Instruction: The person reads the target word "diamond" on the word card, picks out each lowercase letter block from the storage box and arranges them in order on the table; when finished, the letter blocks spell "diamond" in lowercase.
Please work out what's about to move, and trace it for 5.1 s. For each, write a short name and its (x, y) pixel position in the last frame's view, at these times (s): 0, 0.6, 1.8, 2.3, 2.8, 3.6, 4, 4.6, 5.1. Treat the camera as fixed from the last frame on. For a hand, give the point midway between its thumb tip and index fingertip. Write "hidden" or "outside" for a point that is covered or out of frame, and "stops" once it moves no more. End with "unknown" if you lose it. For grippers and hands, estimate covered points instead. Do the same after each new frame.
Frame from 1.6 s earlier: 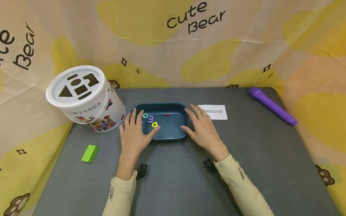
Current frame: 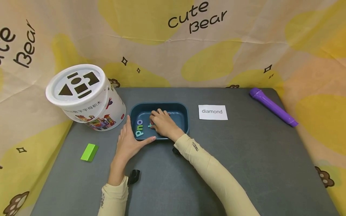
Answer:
teal letter d: (150, 126) (176, 114) (199, 134) stops
red letter i: (167, 114) (167, 114) (167, 114) (167, 114) (170, 117) (174, 121) (200, 119) (204, 133) (204, 133)
right hand: (148, 126) (171, 116) (196, 133) (174, 119) (160, 119) (171, 123) (196, 121) (202, 132) (201, 131)

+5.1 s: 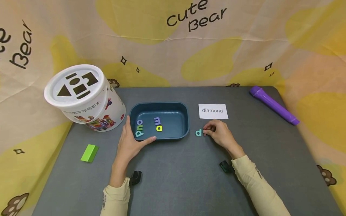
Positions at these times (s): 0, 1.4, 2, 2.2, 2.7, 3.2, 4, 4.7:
yellow letter a: (159, 128) (159, 128) (159, 128) (158, 126) (178, 121) (205, 120) (212, 132) (210, 133)
right hand: (202, 131) (157, 130) (156, 130) (156, 128) (174, 123) (202, 122) (210, 133) (206, 130)

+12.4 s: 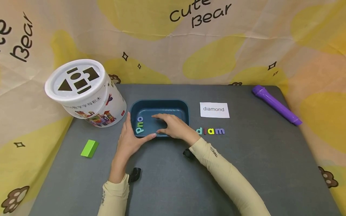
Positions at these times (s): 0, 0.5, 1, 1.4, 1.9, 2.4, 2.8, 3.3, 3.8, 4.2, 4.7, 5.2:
purple letter o: (140, 119) (140, 119) (140, 119) (140, 119) (140, 119) (141, 121) (149, 123) (160, 123) (176, 120) (206, 118) (226, 126) (229, 131)
right hand: (152, 125) (143, 128) (137, 132) (137, 132) (138, 128) (139, 123) (145, 123) (155, 125) (174, 121) (202, 120) (223, 127) (225, 132)

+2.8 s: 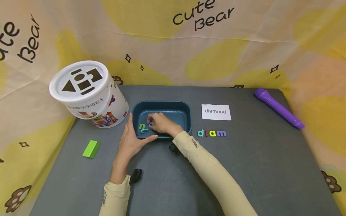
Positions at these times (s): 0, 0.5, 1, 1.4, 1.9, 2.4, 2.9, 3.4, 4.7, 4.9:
purple letter o: (151, 124) (162, 125) (178, 121) (208, 120) (228, 128) (231, 133) stops
right hand: (147, 125) (157, 127) (175, 123) (204, 122) (225, 129) (227, 134) (209, 126) (184, 118) (140, 124) (139, 125)

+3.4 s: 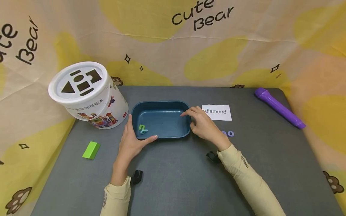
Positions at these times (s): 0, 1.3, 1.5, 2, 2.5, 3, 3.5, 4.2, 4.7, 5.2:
green letter n: (142, 127) (142, 127) (142, 127) (145, 125) (185, 110) (217, 116) (237, 128) (238, 131) stops
right hand: (184, 119) (140, 125) (139, 126) (143, 125) (183, 112) (217, 117) (236, 129) (229, 125) (182, 121) (151, 129)

